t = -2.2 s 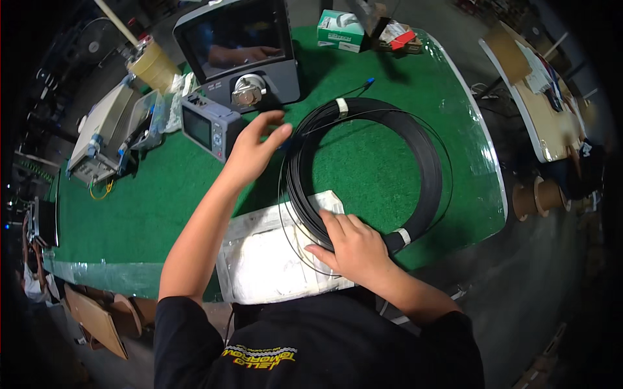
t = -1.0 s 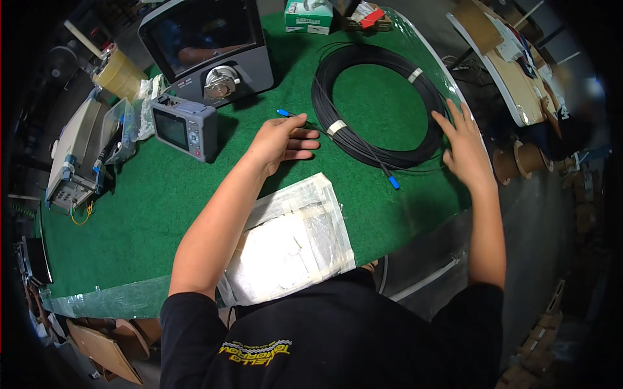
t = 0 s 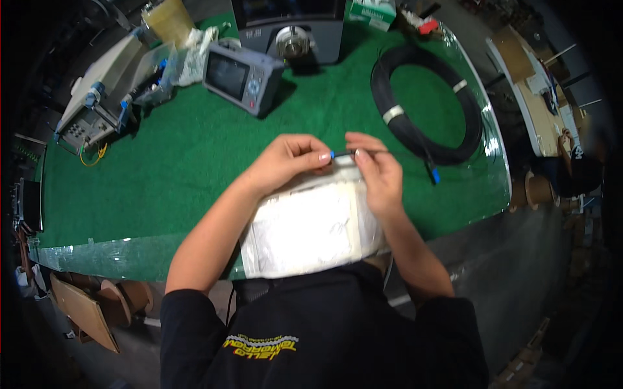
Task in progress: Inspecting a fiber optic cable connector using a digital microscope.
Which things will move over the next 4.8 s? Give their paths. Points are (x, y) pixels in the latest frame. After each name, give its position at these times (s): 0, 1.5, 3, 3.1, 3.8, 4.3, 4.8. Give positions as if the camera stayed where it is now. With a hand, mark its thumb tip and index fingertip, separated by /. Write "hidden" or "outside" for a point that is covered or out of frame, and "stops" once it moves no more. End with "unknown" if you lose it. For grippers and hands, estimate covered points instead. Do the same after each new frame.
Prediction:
cable end with blue connector: (333, 155) (320, 212) (319, 209) (317, 217) (299, 56) stops
left hand: (326, 156)/(329, 160) (322, 160)/(335, 156) (310, 159)/(323, 159) (310, 159)/(323, 160) (315, 165)/(326, 165) stops
right hand: (354, 159)/(348, 147) (322, 207)/(321, 199) (321, 210)/(318, 199) (319, 213)/(315, 203) (295, 80)/(289, 65) (296, 85)/(289, 72) (300, 79)/(293, 66)

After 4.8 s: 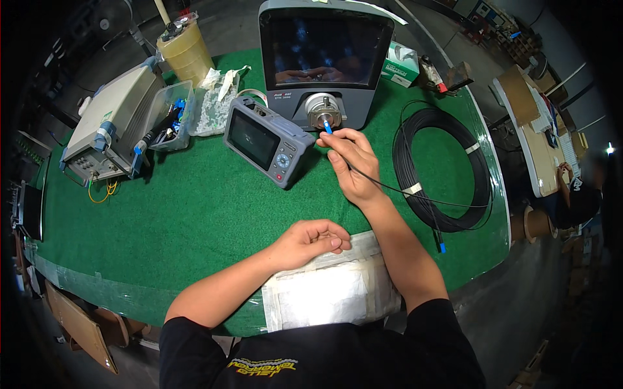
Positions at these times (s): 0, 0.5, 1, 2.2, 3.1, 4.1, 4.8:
gray handheld tester with screen: (268, 142) (268, 142) (262, 145) (207, 165) (186, 153) (185, 159) (185, 159)
left hand: (338, 240)/(347, 241) (293, 189)/(298, 186) (239, 103)/(236, 92) (181, 165)/(171, 160) (161, 166)/(148, 155) (298, 99)/(329, 118) (302, 100)/(324, 122)
right hand: (328, 152)/(321, 137) (317, 146)/(321, 124) (322, 145)/(348, 112) (347, 125)/(351, 111) (345, 130)/(349, 115) (340, 124)/(340, 116) (341, 118)/(338, 120)

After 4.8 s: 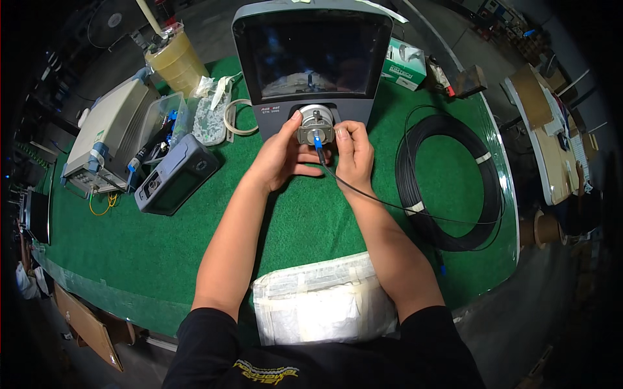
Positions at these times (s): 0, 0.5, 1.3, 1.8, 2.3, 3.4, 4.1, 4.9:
left hand: (295, 109)/(321, 131) (312, 118)/(311, 109) (292, 119)/(296, 131) (292, 115)/(329, 131) (290, 118)/(328, 134) (291, 109)/(333, 130) (290, 114)/(332, 129) (291, 116)/(325, 130)
right hand: (338, 128)/(336, 129) (338, 130)/(335, 130) (342, 128)/(337, 133) (339, 127)/(338, 141) (334, 130)/(334, 143) (309, 146)/(332, 115) (313, 143)/(328, 113) (308, 145)/(331, 116)

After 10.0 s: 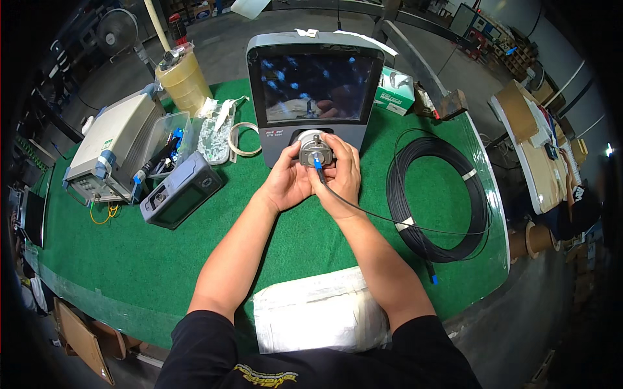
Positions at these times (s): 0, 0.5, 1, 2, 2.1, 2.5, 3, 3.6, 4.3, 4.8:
left hand: (294, 140)/(331, 153) (292, 138)/(331, 153) (293, 140)/(327, 153) (292, 138)/(322, 154) (293, 138)/(322, 152) (298, 137)/(322, 153) (316, 141)/(312, 133) (321, 140)/(313, 135) (305, 140)/(302, 141) (295, 140)/(330, 154)
right hand: (311, 166)/(328, 136) (314, 165)/(328, 136) (311, 164)/(323, 136) (311, 164)/(323, 139) (310, 165)/(323, 138) (311, 166)/(325, 138) (318, 170)/(333, 138) (327, 167)/(339, 143) (335, 152)/(332, 160) (325, 159)/(336, 139)

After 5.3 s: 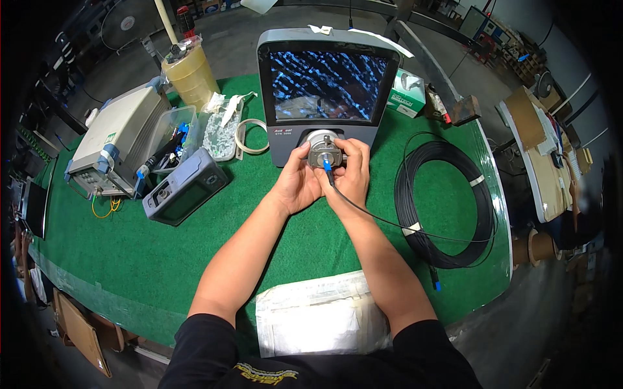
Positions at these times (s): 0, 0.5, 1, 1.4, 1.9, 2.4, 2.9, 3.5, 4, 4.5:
left hand: (306, 142)/(336, 145) (305, 141)/(333, 144) (301, 145)/(304, 152) (315, 157)/(312, 137) (313, 157)/(311, 145) (313, 154)/(309, 139) (311, 152)/(308, 140) (316, 157)/(311, 141) (317, 155)/(312, 139) (323, 142)/(321, 134)

